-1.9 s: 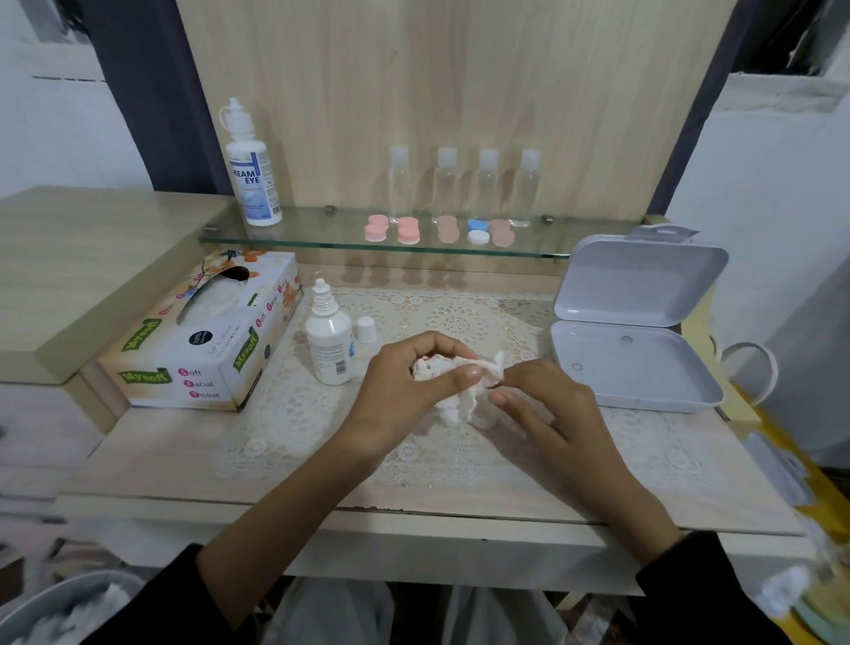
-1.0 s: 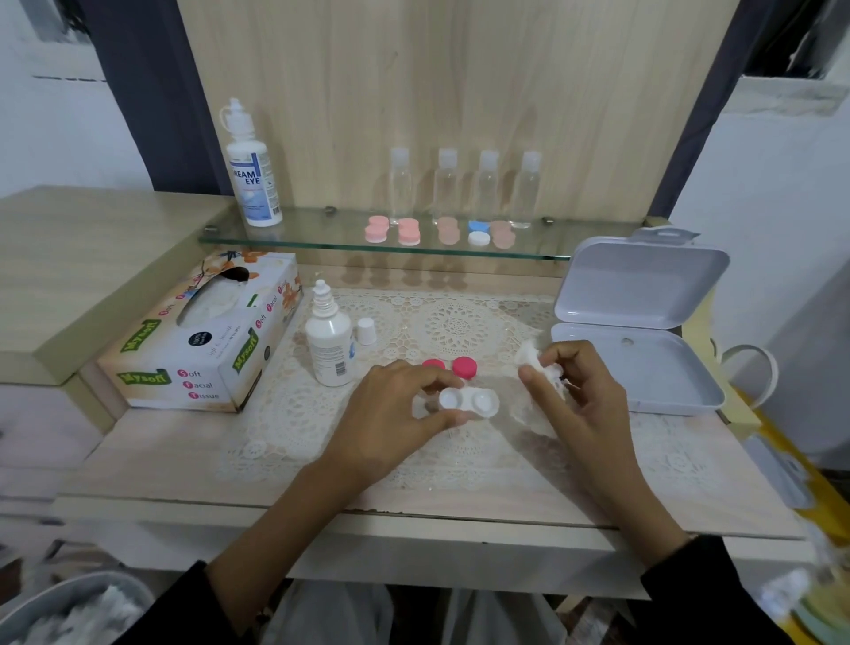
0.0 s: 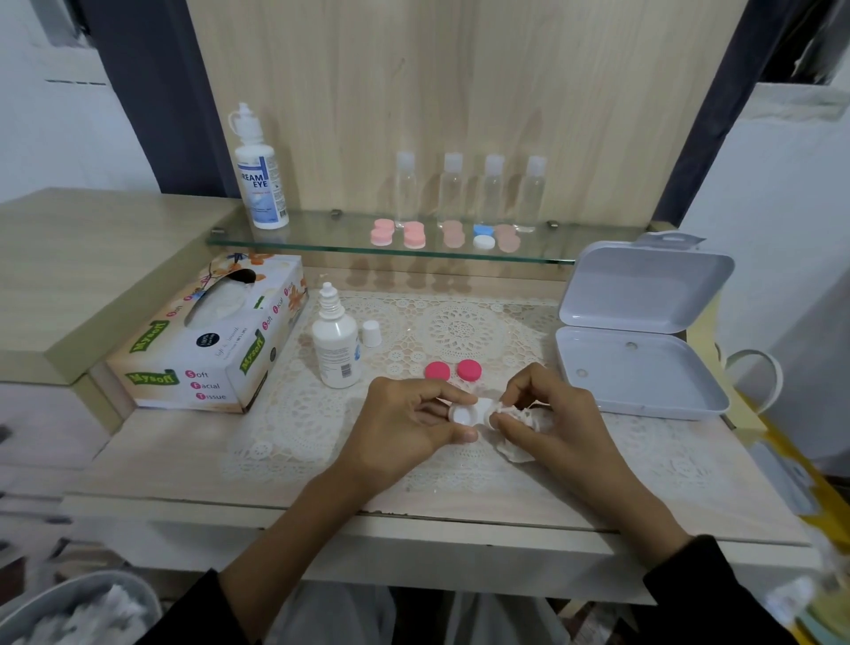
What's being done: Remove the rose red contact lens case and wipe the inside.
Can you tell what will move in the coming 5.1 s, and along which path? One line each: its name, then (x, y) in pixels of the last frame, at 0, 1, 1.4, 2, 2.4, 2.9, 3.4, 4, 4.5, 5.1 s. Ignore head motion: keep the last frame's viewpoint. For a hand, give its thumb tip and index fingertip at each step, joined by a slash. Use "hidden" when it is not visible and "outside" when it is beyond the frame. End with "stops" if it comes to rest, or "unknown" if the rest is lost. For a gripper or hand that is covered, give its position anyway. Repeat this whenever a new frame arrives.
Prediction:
white contact lens case base: (474, 414) (464, 404) (464, 402) (459, 400) (452, 402) (456, 397) (453, 399) (465, 385) (460, 386) (454, 389)
crumpled white tissue: (518, 431) (515, 420) (504, 418) (516, 397) (488, 414) (524, 388) (494, 394) (511, 422) (501, 405) (504, 397)
left hand: (478, 437)/(477, 398) (467, 421)/(463, 387) (467, 422)/(464, 387) (469, 421)/(460, 386) (465, 421)/(457, 387) (464, 416)/(456, 383) (465, 419)/(458, 384) (458, 399)/(449, 369) (454, 383)/(458, 385) (439, 372)/(449, 387)
right hand: (490, 415)/(508, 411) (476, 421)/(486, 403) (494, 413)/(487, 412) (496, 389)/(492, 374) (471, 397)/(472, 398) (509, 371)/(501, 374) (485, 374)/(478, 381) (501, 398)/(487, 386) (494, 392)/(481, 385) (489, 390)/(487, 376)

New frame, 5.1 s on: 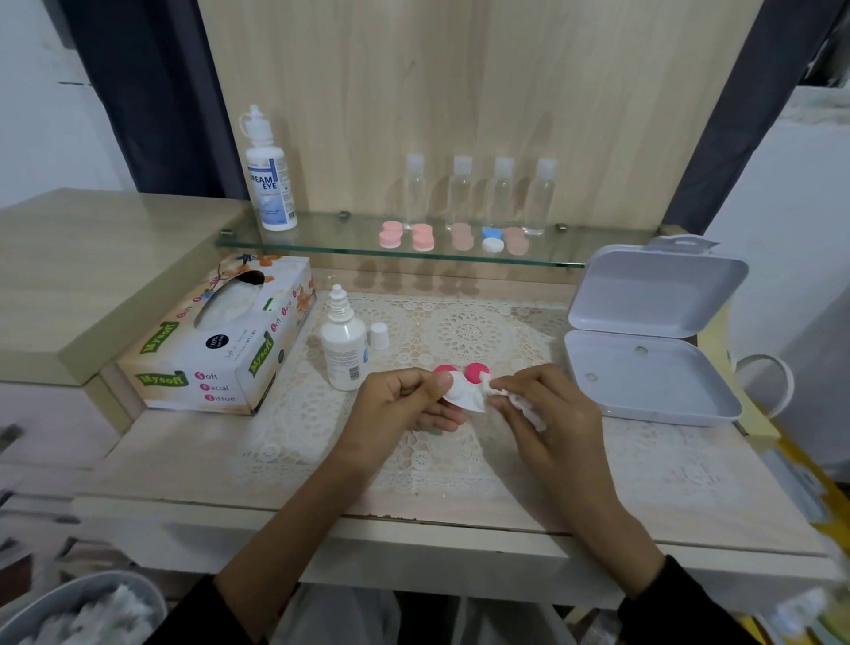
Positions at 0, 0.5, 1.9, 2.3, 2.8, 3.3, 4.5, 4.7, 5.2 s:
crumpled white tissue: (514, 402) (492, 401) (544, 408) (493, 394) (510, 396) (521, 412) (549, 403) (519, 409) (541, 420)
left hand: (448, 376)/(458, 391) (451, 383)/(467, 396) (446, 374)/(461, 385) (449, 381)/(462, 392) (453, 383)/(461, 393) (451, 380)/(457, 392) (472, 420)/(472, 377) (472, 425)/(471, 380) (470, 417)/(467, 377)
right hand: (499, 394)/(497, 379) (466, 385)/(462, 378) (521, 387)/(521, 382) (484, 386)/(479, 383) (502, 380)/(494, 383) (509, 392)/(502, 395) (546, 383)/(530, 377) (513, 393)/(496, 386) (522, 396)/(511, 395)

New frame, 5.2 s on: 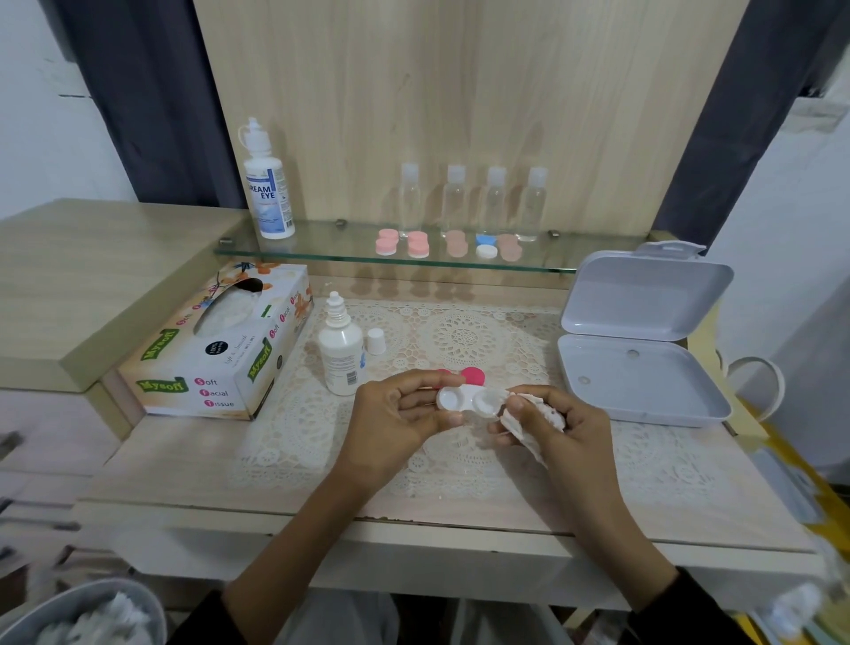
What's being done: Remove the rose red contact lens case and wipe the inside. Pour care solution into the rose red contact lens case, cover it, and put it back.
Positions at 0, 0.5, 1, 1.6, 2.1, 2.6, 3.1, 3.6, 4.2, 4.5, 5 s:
white contact lens case base: (470, 400) (470, 417) (467, 418) (463, 419) (463, 419) (463, 419) (463, 419) (463, 419) (463, 419) (463, 419) (472, 415)
crumpled white tissue: (534, 422) (539, 414) (475, 419) (245, 496) outside outside hidden hidden hidden hidden hidden
left hand: (464, 420)/(461, 380) (472, 421)/(468, 397) (404, 418)/(414, 399) (148, 480)/(175, 459) outside outside outside (34, 528)/(53, 507) (321, 435)/(334, 429) (431, 425)/(441, 401) (467, 424)/(467, 398)
right hand: (515, 399)/(505, 398) (521, 389)/(517, 381) (459, 404)/(459, 391) (220, 487)/(221, 474) outside (22, 644)/outside outside/(17, 642) (110, 606)/(82, 595) (365, 494)/(333, 498) (485, 438)/(475, 433) (484, 432)/(485, 398)

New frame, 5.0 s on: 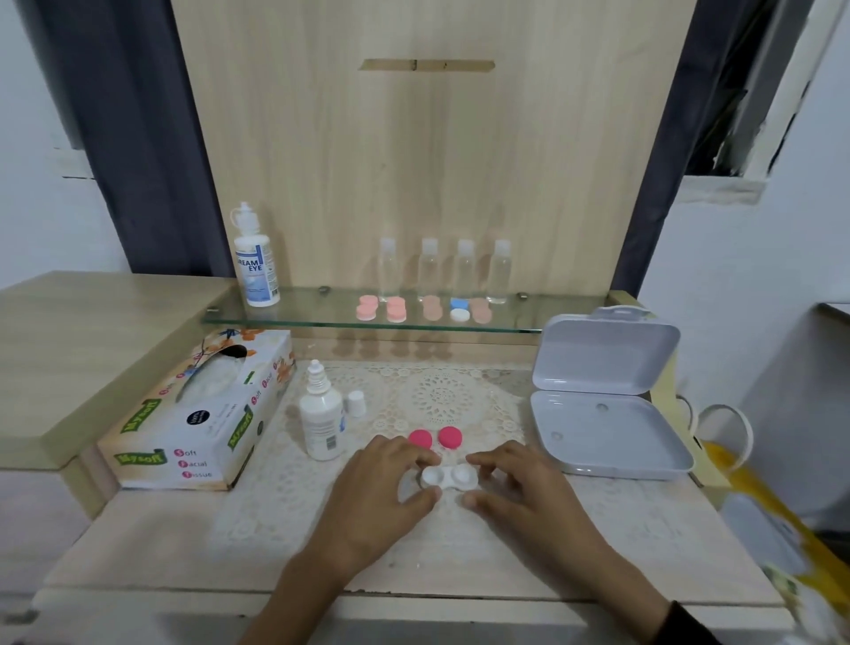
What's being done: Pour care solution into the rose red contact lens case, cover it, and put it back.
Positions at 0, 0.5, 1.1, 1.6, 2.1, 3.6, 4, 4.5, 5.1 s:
small white solution bottle: (321, 415) (321, 415) (346, 421) (365, 455) (367, 454) (385, 450) (384, 450) (383, 444) (421, 451)
left hand: (443, 487)/(444, 459) (335, 421)/(285, 370) (369, 446)/(356, 399) (355, 484)/(371, 430) (342, 494)/(370, 433) (351, 476)/(382, 440) (355, 474)/(382, 440) (373, 466)/(393, 413) (388, 471)/(416, 433)

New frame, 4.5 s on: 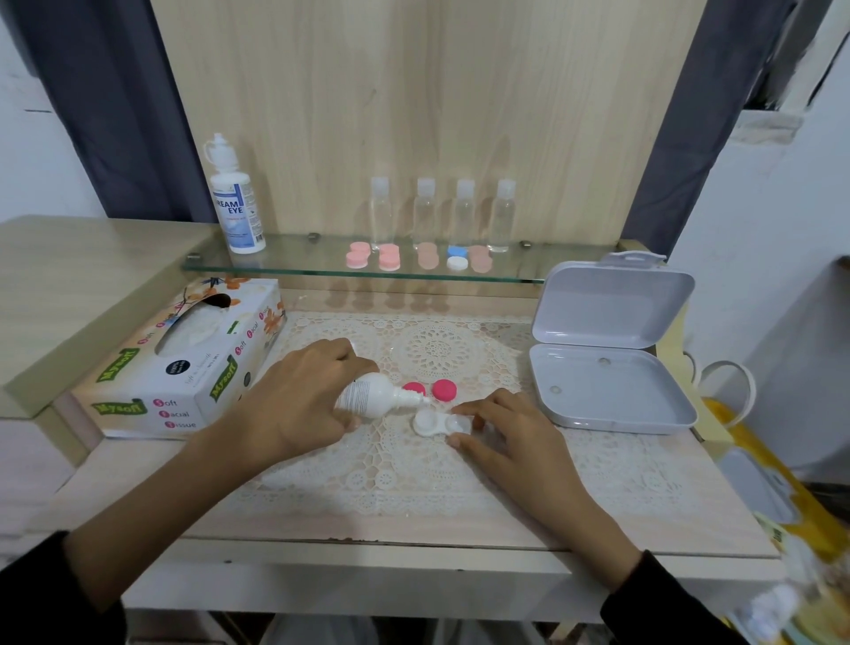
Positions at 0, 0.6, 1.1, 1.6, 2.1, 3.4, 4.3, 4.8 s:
small white solution bottle: (375, 396) (414, 404) (416, 403) (417, 402) (417, 402) (328, 364) stops
left hand: (364, 418)/(385, 365) (379, 423)/(408, 385) (389, 399)/(420, 370) (376, 411)/(403, 387) (374, 414)/(402, 391) (355, 380)/(328, 345) (403, 400)/(419, 369) (423, 395)/(425, 376)

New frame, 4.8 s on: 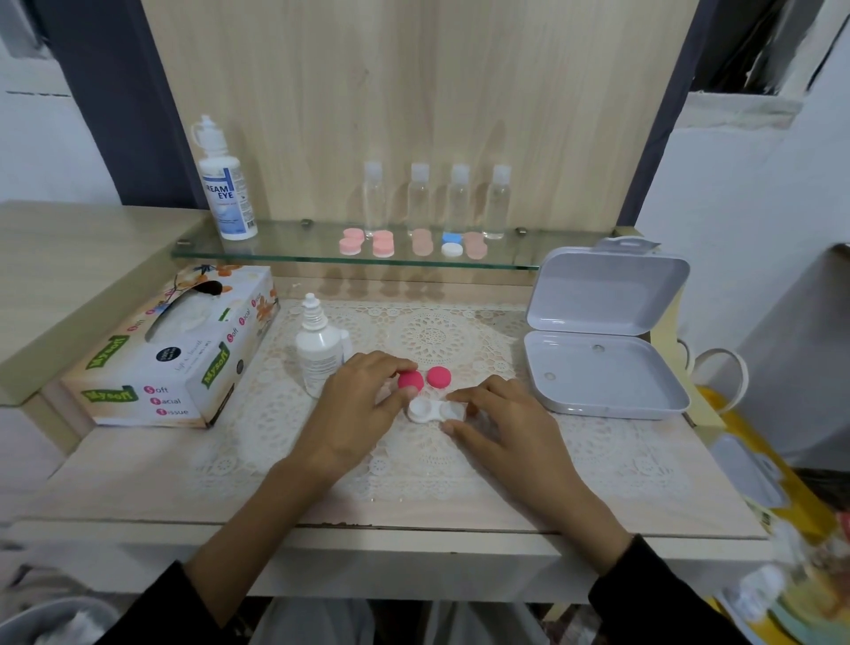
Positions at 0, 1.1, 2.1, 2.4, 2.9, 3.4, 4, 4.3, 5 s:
rose red lens case cap: (410, 382) (418, 408) stops
left hand: (416, 382)/(419, 363) (416, 412)/(434, 390) (437, 420)/(431, 391) (441, 421)/(434, 382) (431, 424)/(440, 393) (425, 416)/(437, 391) (423, 415)/(429, 388) (434, 415)/(423, 391) (436, 419)/(422, 399)
right hand: (444, 421)/(445, 398) (444, 418)/(445, 396) (446, 417)/(443, 394) (444, 417)/(444, 395) (444, 418)/(444, 396) (444, 419)/(444, 395) (444, 418)/(444, 396) (445, 418)/(444, 395) (456, 387)/(453, 371)

